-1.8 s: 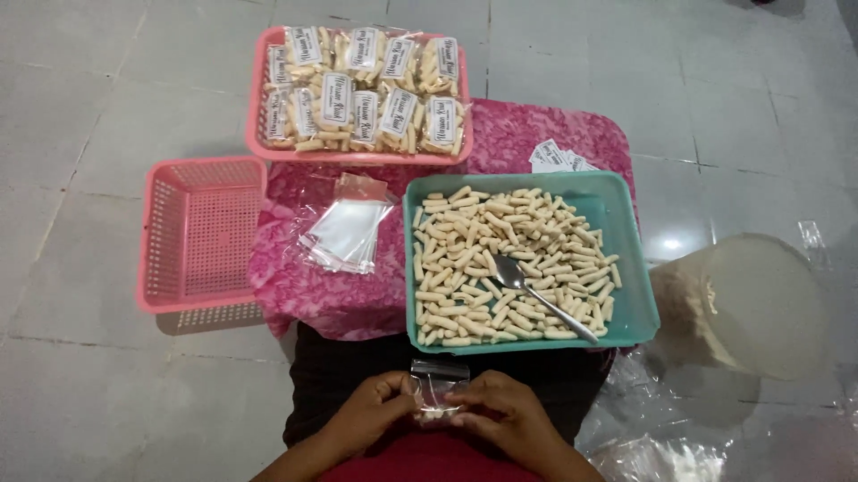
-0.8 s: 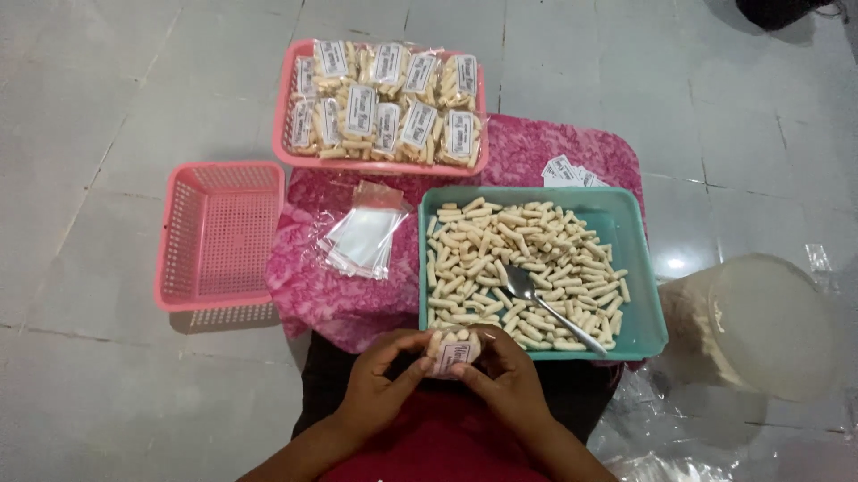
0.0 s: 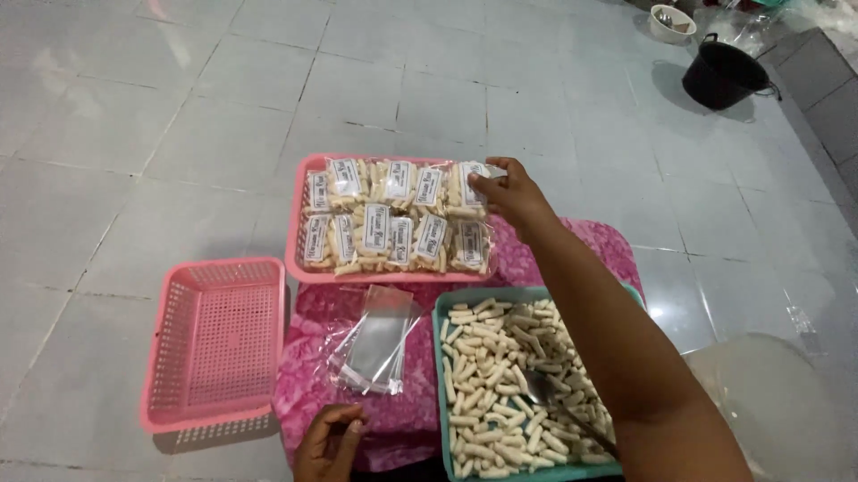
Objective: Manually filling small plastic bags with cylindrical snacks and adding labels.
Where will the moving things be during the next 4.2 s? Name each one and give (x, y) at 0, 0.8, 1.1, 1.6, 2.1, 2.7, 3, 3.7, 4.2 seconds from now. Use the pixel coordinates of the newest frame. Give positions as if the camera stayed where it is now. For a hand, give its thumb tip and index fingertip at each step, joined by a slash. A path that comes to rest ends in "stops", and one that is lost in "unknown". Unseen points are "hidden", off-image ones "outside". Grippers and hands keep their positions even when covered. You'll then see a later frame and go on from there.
labeled bag of snacks: (469, 187) (460, 190) (455, 199) stops
small clear plastic bag: hidden hidden hidden (379, 344) (385, 352) (430, 401) (423, 376) (482, 387) (459, 410)
left hand: (362, 430)/(361, 410) (366, 388)/(364, 365) (382, 377)/(364, 344) (379, 365)/(373, 360) (376, 372)/(375, 365) (419, 414)/(419, 406) (429, 420)/(412, 419) (384, 368)/(358, 323) (448, 415)/(431, 420)
right hand: (473, 177)/(489, 164) (434, 222)/(447, 179) (484, 239)/(480, 188) (604, 415)/(575, 384) (549, 454)/(532, 422) (448, 411)/(446, 403) (459, 401)/(459, 385) (514, 408)/(501, 407) (482, 423)/(478, 420)

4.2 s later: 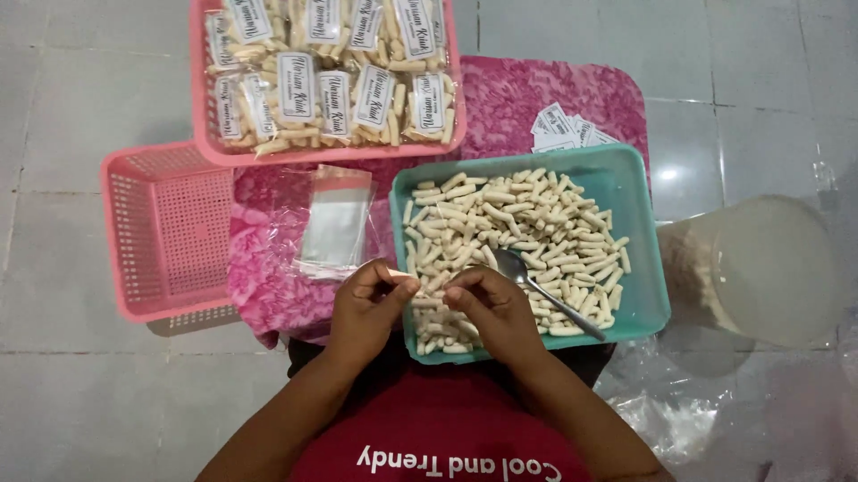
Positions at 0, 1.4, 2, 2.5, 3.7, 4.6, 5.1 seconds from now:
small clear plastic bag: (429, 281) (443, 274) (448, 291) (429, 282) (411, 284) (355, 262) (342, 268)
metal spoon: (540, 289) (540, 289) (540, 289) (540, 289) (540, 289) (543, 290) (576, 280)
left hand: (418, 287)/(401, 292) (431, 291)/(426, 291) (429, 288)/(434, 280) (425, 283)/(423, 274) (373, 242)/(386, 221) (308, 225)/(325, 211) (288, 235)/(304, 220)
right hand: (452, 294)/(449, 290) (460, 307)/(455, 284) (477, 293)/(460, 292) (465, 299)/(448, 278) (440, 325)/(430, 308) (575, 330)/(583, 310) (622, 298)/(632, 292)

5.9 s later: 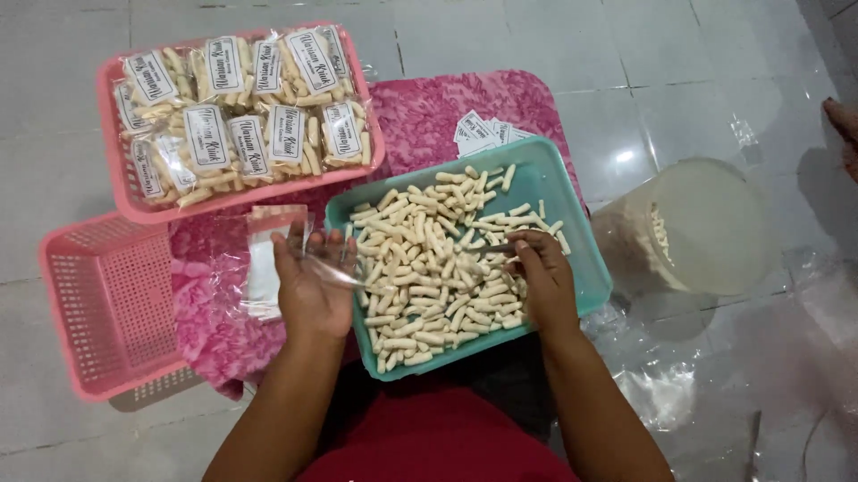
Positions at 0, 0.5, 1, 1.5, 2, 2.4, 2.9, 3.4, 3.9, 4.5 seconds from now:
small clear plastic bag: (330, 266) (345, 245) (363, 245) (358, 256) (351, 261) (347, 251) (372, 247) (354, 257) (345, 257) (362, 248)
metal spoon: (493, 248) (506, 252) (465, 248) (539, 218) (489, 226) (485, 237) (446, 247) (531, 210) (480, 222) (498, 223)
left hand: (268, 238)/(296, 224) (294, 222)/(319, 208) (313, 220)/(339, 215) (305, 228)/(325, 223) (296, 235)/(317, 231) (292, 233)/(312, 227) (329, 223)/(350, 223) (300, 232)/(322, 225) (292, 233)/(313, 227) (310, 227)/(329, 220)
right hand: (522, 242)/(508, 236) (576, 238)/(565, 230) (517, 253)/(508, 241) (605, 245)/(600, 232) (522, 216)/(510, 210) (547, 220)/(535, 213) (507, 260)/(496, 246) (584, 208)/(570, 199) (510, 209)/(494, 204) (567, 196)/(556, 188)

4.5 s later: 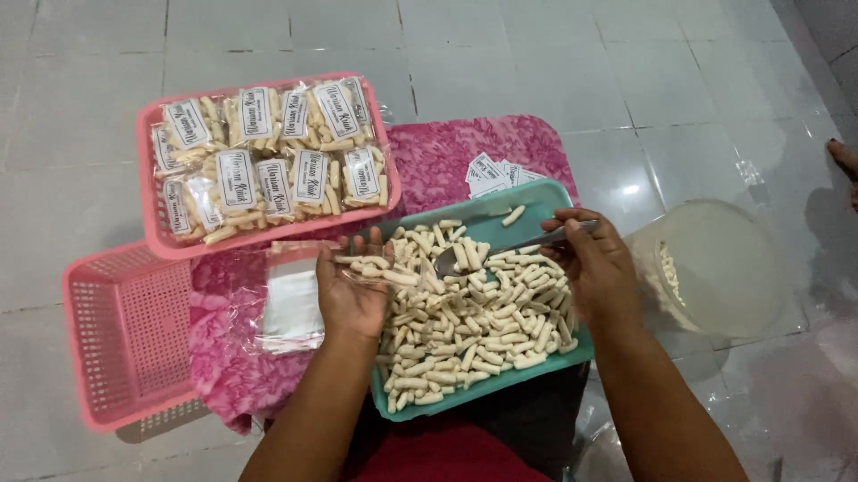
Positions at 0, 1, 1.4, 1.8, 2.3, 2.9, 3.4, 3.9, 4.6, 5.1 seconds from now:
small clear plastic bag: (371, 269) (393, 259) (357, 280) (342, 280) (355, 274) (386, 270) (390, 270) (385, 279) (374, 289) (392, 280)
metal spoon: (507, 248) (494, 261) (531, 238) (476, 254) (499, 252) (499, 271) (503, 292) (551, 311) (587, 301) (536, 308)
left hand: (321, 248)/(341, 242) (349, 242)/(374, 237) (308, 252)/(327, 250) (294, 260)/(314, 252) (305, 254)/(323, 246) (341, 254)/(361, 248) (356, 254)/(374, 247) (352, 261)/(375, 250) (332, 263)/(355, 255) (355, 262)/(377, 250)
right hand: (576, 223)/(564, 215) (559, 313)/(562, 295) (584, 233)/(572, 227) (506, 236)/(493, 233) (569, 226)/(555, 220) (582, 329)/(582, 326) (567, 340)/(571, 334) (597, 337)/(595, 323) (616, 335)/(611, 324) (576, 340)/(585, 328)

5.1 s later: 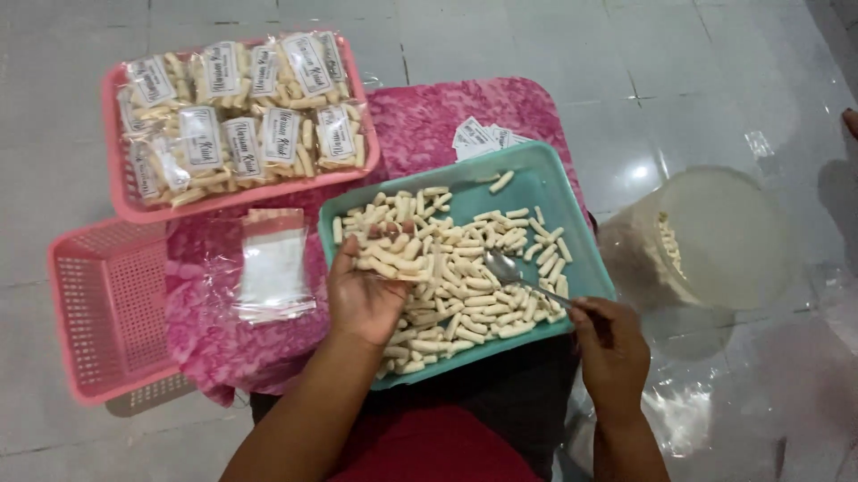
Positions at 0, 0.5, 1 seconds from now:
small clear plastic bag: (390, 258) (409, 276) (421, 280)
metal spoon: (535, 287) (511, 306) (509, 248)
left hand: (353, 240)/(375, 228) (371, 250)/(400, 239) (386, 251)/(414, 243)
right hand: (576, 317)/(585, 305) (533, 331)/(533, 317) (469, 316)/(461, 290)

